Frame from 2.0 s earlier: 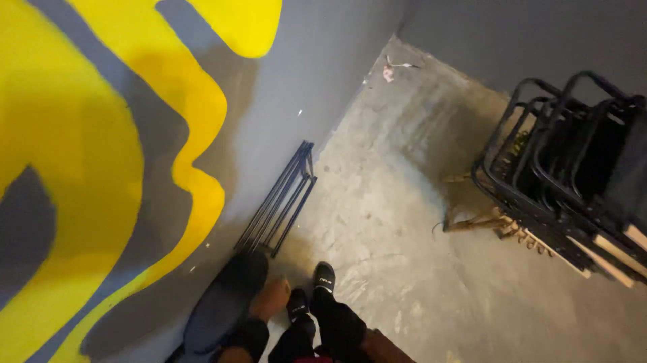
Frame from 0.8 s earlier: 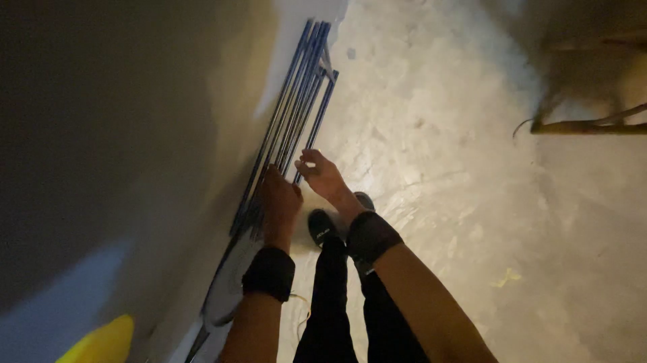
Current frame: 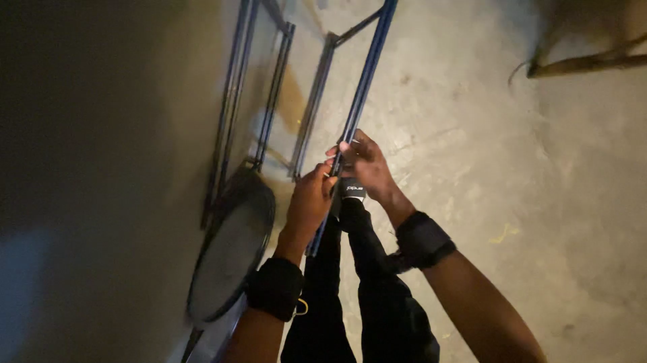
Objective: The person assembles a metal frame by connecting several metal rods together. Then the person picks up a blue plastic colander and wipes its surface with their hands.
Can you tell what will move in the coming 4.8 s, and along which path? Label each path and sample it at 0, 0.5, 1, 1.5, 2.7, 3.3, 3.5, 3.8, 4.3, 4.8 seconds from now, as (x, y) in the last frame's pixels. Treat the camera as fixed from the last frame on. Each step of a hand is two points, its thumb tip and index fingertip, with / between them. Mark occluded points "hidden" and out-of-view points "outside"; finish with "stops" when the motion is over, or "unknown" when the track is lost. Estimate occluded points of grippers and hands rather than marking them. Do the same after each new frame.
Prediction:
folding blue metal rod frame: (339, 111) (466, 159) (508, 182) (535, 197) (543, 187) (518, 176) (523, 168) (544, 162) (548, 173) (531, 179)
left hand: (335, 178)/(334, 164) (454, 209)/(457, 194) (478, 206)/(478, 194) (464, 197)/(461, 193) (516, 238)/(517, 231) (571, 145)/(575, 151) (582, 164)/(582, 176) (564, 214)/(556, 220) (538, 234)/(525, 235) (513, 239)/(505, 235)
right hand: (343, 146)/(342, 143) (476, 172)/(469, 173) (554, 200)/(542, 202) (590, 232)/(579, 234) (534, 216)/(531, 206) (478, 251)/(478, 246) (469, 251)/(468, 240) (573, 198)/(547, 180) (566, 195)/(557, 174) (544, 212)/(543, 190)

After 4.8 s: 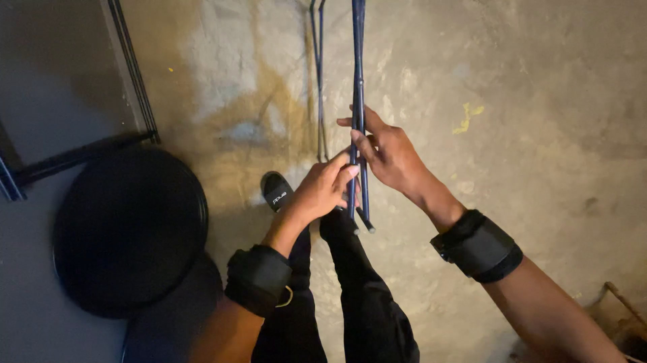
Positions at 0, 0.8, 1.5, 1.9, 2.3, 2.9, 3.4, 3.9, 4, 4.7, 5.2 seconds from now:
folding blue metal rod frame: (352, 91) (348, 106) (344, 112) (344, 114) (344, 115) (350, 110) (340, 122) (342, 123) (339, 121) (333, 117) (331, 114)
left hand: (355, 169)/(355, 164) (348, 189)/(343, 183) (345, 185)/(337, 176) (347, 179)/(340, 176) (346, 178)/(345, 184) (361, 173)/(357, 178) (357, 184)/(353, 188) (356, 185)/(352, 189) (354, 185)/(349, 189) (349, 186)/(341, 183) (340, 169)/(312, 154)
right hand: (354, 132)/(351, 105) (348, 160)/(359, 150) (339, 158)/(357, 151) (344, 162)/(353, 146) (350, 164)/(361, 157) (389, 150)/(383, 131) (399, 137)/(377, 124) (403, 135)/(377, 122) (402, 135)/(376, 122) (395, 125)/(367, 113) (378, 120)/(364, 109)

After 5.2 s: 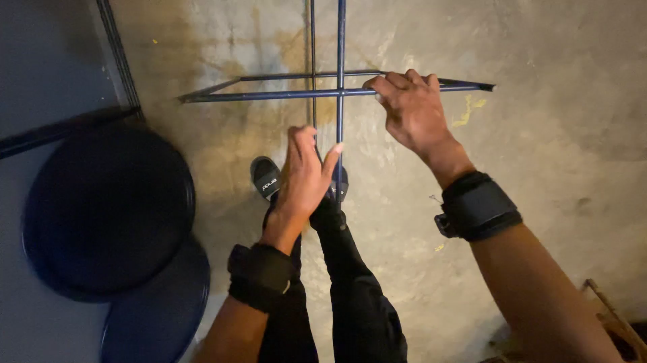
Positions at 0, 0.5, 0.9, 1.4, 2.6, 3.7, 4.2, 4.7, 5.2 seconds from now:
left hand: (343, 148)/(314, 130) (350, 117)/(339, 121) (349, 117)/(339, 118) (348, 120)/(339, 121) (347, 121)/(339, 120) (344, 120)/(336, 119) stops
right hand: (385, 99)/(372, 87) (357, 102)/(375, 99) (357, 102)/(375, 100) (359, 105)/(374, 98) (355, 105)/(372, 97) (349, 102)/(366, 103) stops

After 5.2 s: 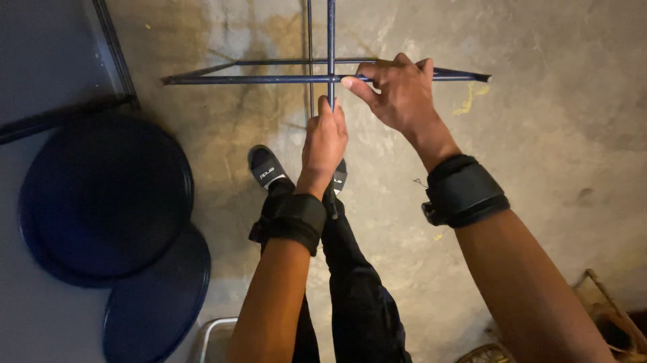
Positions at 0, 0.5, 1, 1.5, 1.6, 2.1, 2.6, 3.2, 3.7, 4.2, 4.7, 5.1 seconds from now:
left hand: (339, 104)/(332, 105) (341, 104)/(333, 104) (340, 106)/(333, 104) (342, 138)/(333, 146) (345, 151)/(338, 161) (340, 156)/(340, 164) (336, 154)/(332, 157) (341, 153)/(331, 158) (336, 113)/(305, 74) (352, 98)/(330, 62) (349, 119)/(330, 95) (346, 121)/(338, 116)
right hand: (343, 85)/(361, 84) (346, 86)/(363, 83) (345, 87)/(362, 84) (411, 84)/(413, 77) (409, 81)/(416, 82) (408, 81)/(424, 90) (405, 83)/(420, 84) (411, 80)/(418, 88) (405, 75)/(386, 64) (361, 79)/(350, 64) (371, 91)/(351, 78) (371, 86)/(352, 78)

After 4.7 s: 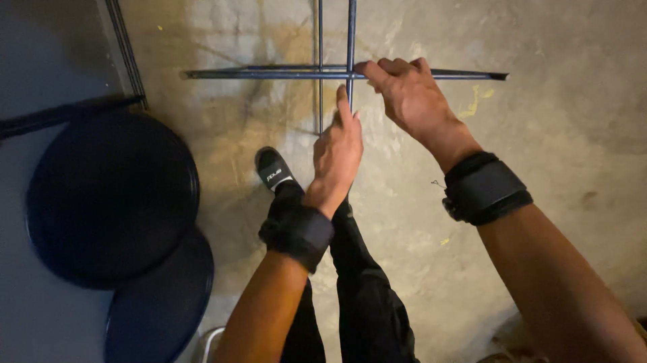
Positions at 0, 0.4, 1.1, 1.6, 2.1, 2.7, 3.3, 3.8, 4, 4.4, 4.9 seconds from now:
left hand: (359, 113)/(341, 90) (355, 117)/(347, 112) (350, 118)/(342, 109) (349, 121)/(341, 110) (350, 121)/(342, 110) (350, 122)/(342, 113) (351, 123)/(342, 111) (353, 125)/(344, 114) (352, 127)/(343, 113) (349, 125)/(340, 113) (346, 121)/(327, 98)
right hand: (382, 85)/(363, 72) (382, 80)/(365, 72) (384, 78)/(360, 70) (386, 82)/(357, 70) (385, 85)/(358, 73) (385, 90)/(358, 72) (383, 88)/(360, 73) (387, 87)/(360, 74) (385, 91)/(360, 76) (388, 95)/(360, 76) (390, 99)/(389, 59)

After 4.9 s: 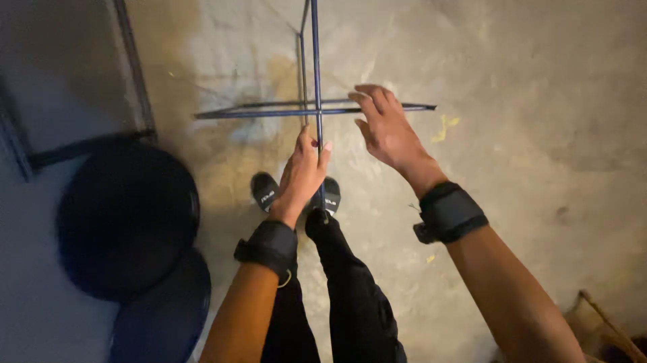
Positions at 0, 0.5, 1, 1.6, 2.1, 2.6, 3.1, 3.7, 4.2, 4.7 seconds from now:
folding blue metal rod frame: (315, 110) (265, 234) stops
round dark blue tray: (127, 220) (127, 220) (127, 220) (127, 220) (127, 220) (127, 220) (124, 140) (134, 129) (156, 136) (171, 146)
left hand: (328, 145)/(312, 128) (277, 225)/(253, 181) outside outside outside outside (74, 217)/(25, 206) (74, 180)/(51, 178) (111, 186)/(103, 162) (134, 194)/(124, 170)
right hand: (360, 123)/(354, 93) (414, 211)/(410, 172) outside outside outside outside (124, 233)/(119, 208) (67, 174)/(43, 151) (94, 177)/(83, 164) (118, 192)/(99, 176)

